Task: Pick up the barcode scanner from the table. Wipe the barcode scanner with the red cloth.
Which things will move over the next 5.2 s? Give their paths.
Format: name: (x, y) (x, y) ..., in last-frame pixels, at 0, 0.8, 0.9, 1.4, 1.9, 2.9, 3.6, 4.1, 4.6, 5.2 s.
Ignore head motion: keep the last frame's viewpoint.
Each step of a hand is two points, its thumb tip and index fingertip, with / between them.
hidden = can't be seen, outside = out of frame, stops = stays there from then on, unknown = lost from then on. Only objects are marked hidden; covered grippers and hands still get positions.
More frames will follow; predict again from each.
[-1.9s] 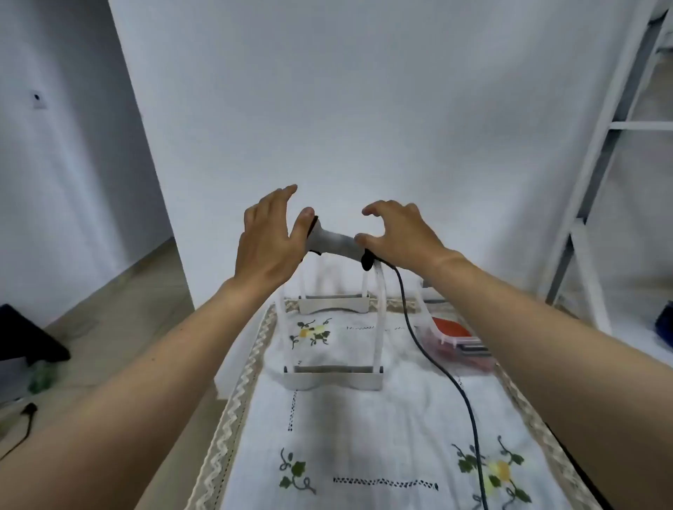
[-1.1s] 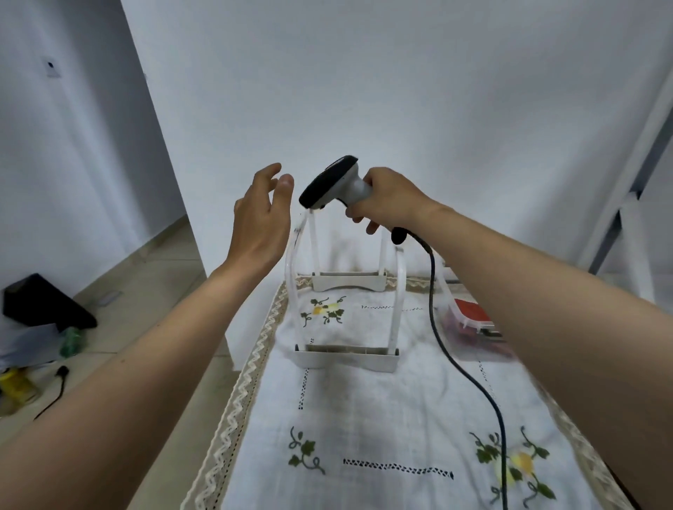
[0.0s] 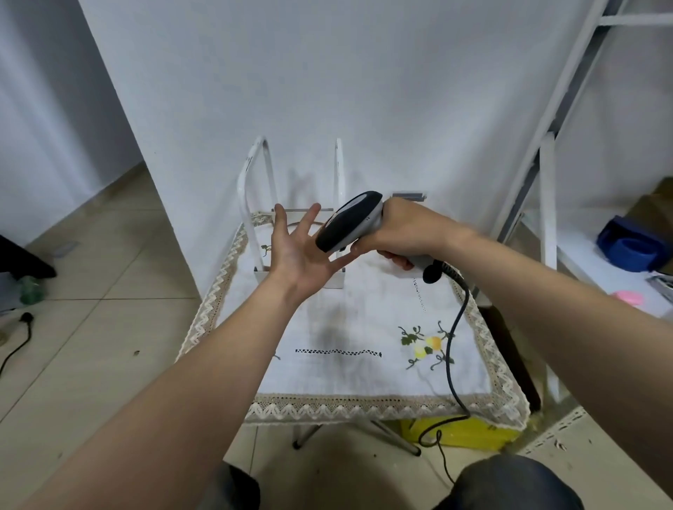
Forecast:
gray and black corded barcode scanner: (365, 221) (372, 222) (373, 222) (375, 223) (377, 220) (421, 199) (402, 193) (395, 196) (396, 193) (365, 223)
red cloth: (402, 262) (402, 262) (402, 262) (402, 262) (402, 262) (402, 262) (402, 262) (414, 252) (419, 212) (408, 247)
left hand: (285, 203)/(325, 208) (291, 206)/(334, 211) (290, 207)/(335, 212) (290, 206)/(334, 210) (287, 206)/(331, 211) (439, 225)/(430, 234) (409, 208)/(410, 221) (406, 213)/(402, 218) (408, 212)/(404, 219) (370, 260)/(373, 260)
right hand: (359, 251)/(383, 250) (365, 250)/(387, 250) (365, 250)/(386, 251) (366, 252)/(389, 251) (363, 247)/(383, 250) (413, 196)/(410, 202) (419, 209)/(414, 214) (395, 238)/(404, 241) (414, 191)/(421, 211) (419, 227)/(413, 249)

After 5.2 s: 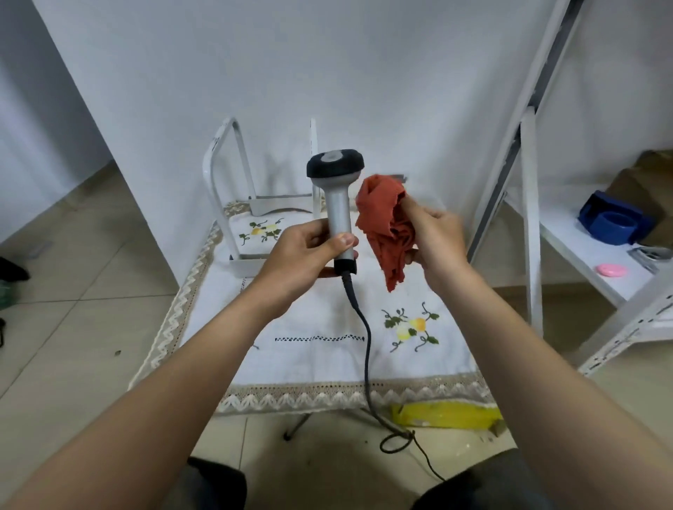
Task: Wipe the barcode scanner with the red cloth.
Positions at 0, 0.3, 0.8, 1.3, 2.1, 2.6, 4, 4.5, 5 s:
gray and black corded barcode scanner: (338, 200) (319, 240) (318, 250) (319, 257) (317, 260) (317, 258) (327, 274) (329, 279) (335, 286)
red cloth: (385, 225) (340, 280) (323, 302) (329, 313) (324, 323) (323, 309) (328, 298) (330, 295) (339, 302)
left hand: (344, 239)/(348, 239) (330, 279)/(333, 270) (328, 288)/(330, 277) (325, 300)/(330, 286) (325, 296)/(326, 284) (325, 292)/(328, 283) (336, 326)/(336, 299) (335, 332)/(337, 310) (342, 334)/(341, 312)
right hand: (396, 203)/(390, 227) (383, 238)/(364, 271) (337, 267)/(335, 270) (342, 278)/(339, 294) (333, 291)/(332, 299) (357, 262)/(344, 269) (346, 274)/(338, 266) (346, 269)/(340, 271) (352, 276)/(340, 274)

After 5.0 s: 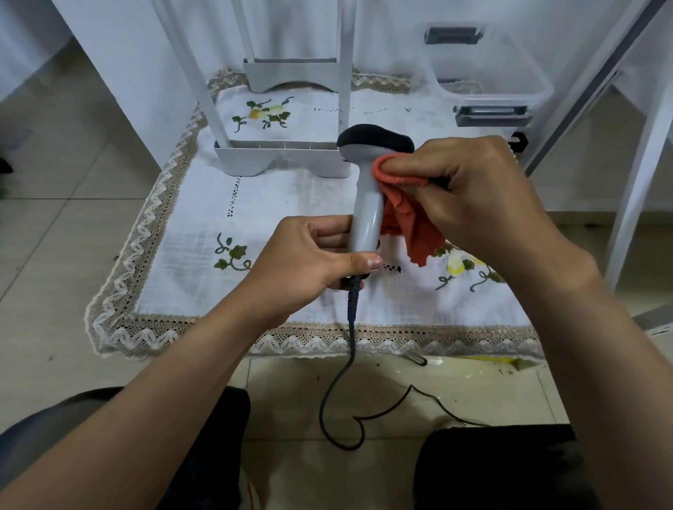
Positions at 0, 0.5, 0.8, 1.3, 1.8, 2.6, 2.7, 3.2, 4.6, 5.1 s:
red cloth: (407, 210) (409, 212) (416, 224) (412, 219) (415, 219) (411, 223) (413, 237) (413, 227) (403, 241) (410, 259)
right hand: (401, 173)/(380, 169) (403, 179)/(384, 171) (401, 184)/(385, 179) (406, 184)/(389, 184) (407, 186)/(391, 176) (400, 200)/(384, 192) (398, 203)/(382, 195) (403, 200)/(386, 193) (388, 219)/(369, 215) (392, 227)/(369, 223)

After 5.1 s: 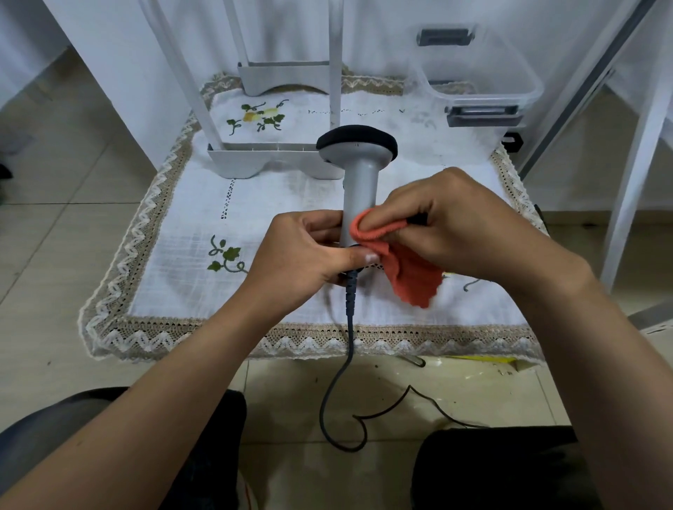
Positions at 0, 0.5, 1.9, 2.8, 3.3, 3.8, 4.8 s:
gray and black corded barcode scanner: (359, 185) (360, 182) (375, 196) (367, 181) (369, 189) stops
red cloth: (401, 259) (402, 263) (414, 225) (413, 212) (410, 224) (411, 239) (411, 228)
left hand: (372, 260)/(371, 228) (372, 255)/(370, 226) (377, 260)/(382, 242) (370, 247)/(376, 233) (373, 254)/(378, 240) stops
right hand: (382, 227)/(360, 223) (385, 226)/(366, 220) (403, 184)/(390, 173) (405, 173)/(397, 154) (392, 196)/(381, 179) (389, 204)/(379, 186) (392, 197)/(380, 178)

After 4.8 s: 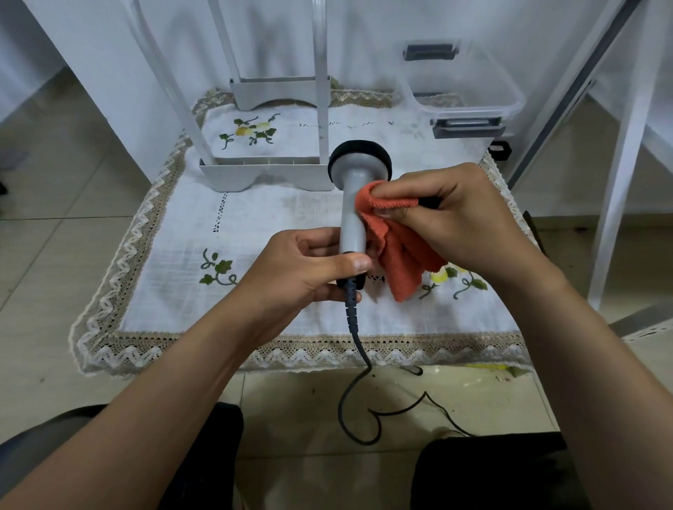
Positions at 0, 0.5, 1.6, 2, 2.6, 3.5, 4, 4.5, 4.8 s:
gray and black corded barcode scanner: (353, 200) (351, 202) (346, 195) (355, 206) (360, 216) (348, 191) (360, 183) (373, 190) (371, 195)
red cloth: (397, 239) (392, 246) (386, 250) (400, 214) (392, 240) (391, 257) (404, 210) (403, 210) (402, 221)
left hand: (366, 265)/(370, 251) (358, 263)/(367, 253) (354, 254)/(363, 248) (364, 262)/(369, 253) (370, 278)/(369, 263) (361, 253)/(364, 233) (347, 241)/(361, 232) (356, 248)/(367, 233) (358, 248)/(370, 235)
right hand: (378, 209)/(365, 191) (374, 219)/(361, 207) (367, 224)/(355, 207) (396, 171)/(387, 159) (389, 197)/(357, 191) (383, 214)/(365, 207) (401, 179)/(391, 160) (393, 180)/(386, 160) (394, 183)/(382, 168)

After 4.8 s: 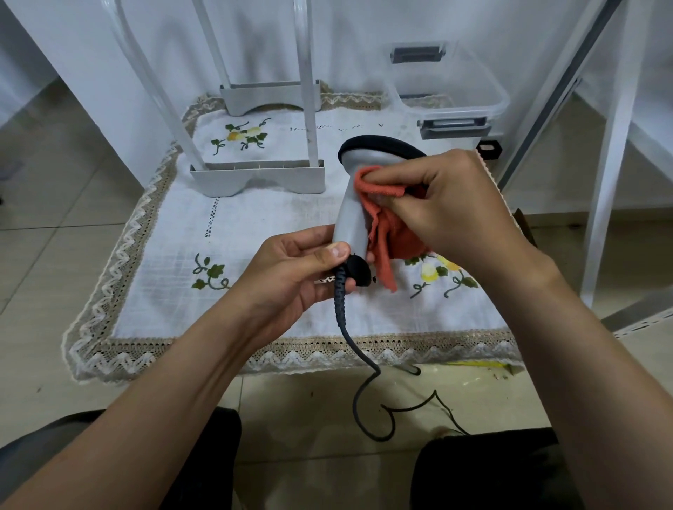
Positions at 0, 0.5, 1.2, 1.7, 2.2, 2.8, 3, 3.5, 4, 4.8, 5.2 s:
red cloth: (389, 222) (391, 230) (390, 220) (384, 238) (384, 230) (380, 242) (380, 246) (374, 245) (381, 262) (376, 248) (399, 211)
left hand: (345, 249)/(359, 236) (348, 253)/(364, 243) (342, 248)/(357, 238) (343, 250)/(358, 242) (342, 248)/(360, 241) (341, 248)/(356, 243) (341, 247)/(356, 243) (334, 236)/(346, 233) (339, 241)/(353, 234) (332, 236)/(345, 239) (325, 231)/(349, 236)
right hand: (379, 185)/(367, 170) (379, 188)/(368, 174) (381, 185)/(371, 170) (373, 201)/(359, 189) (373, 204)/(359, 192) (366, 206)/(353, 195) (368, 212)/(352, 200) (357, 213)/(347, 200) (359, 231)/(345, 218) (356, 226)/(347, 213) (397, 175)/(389, 161)

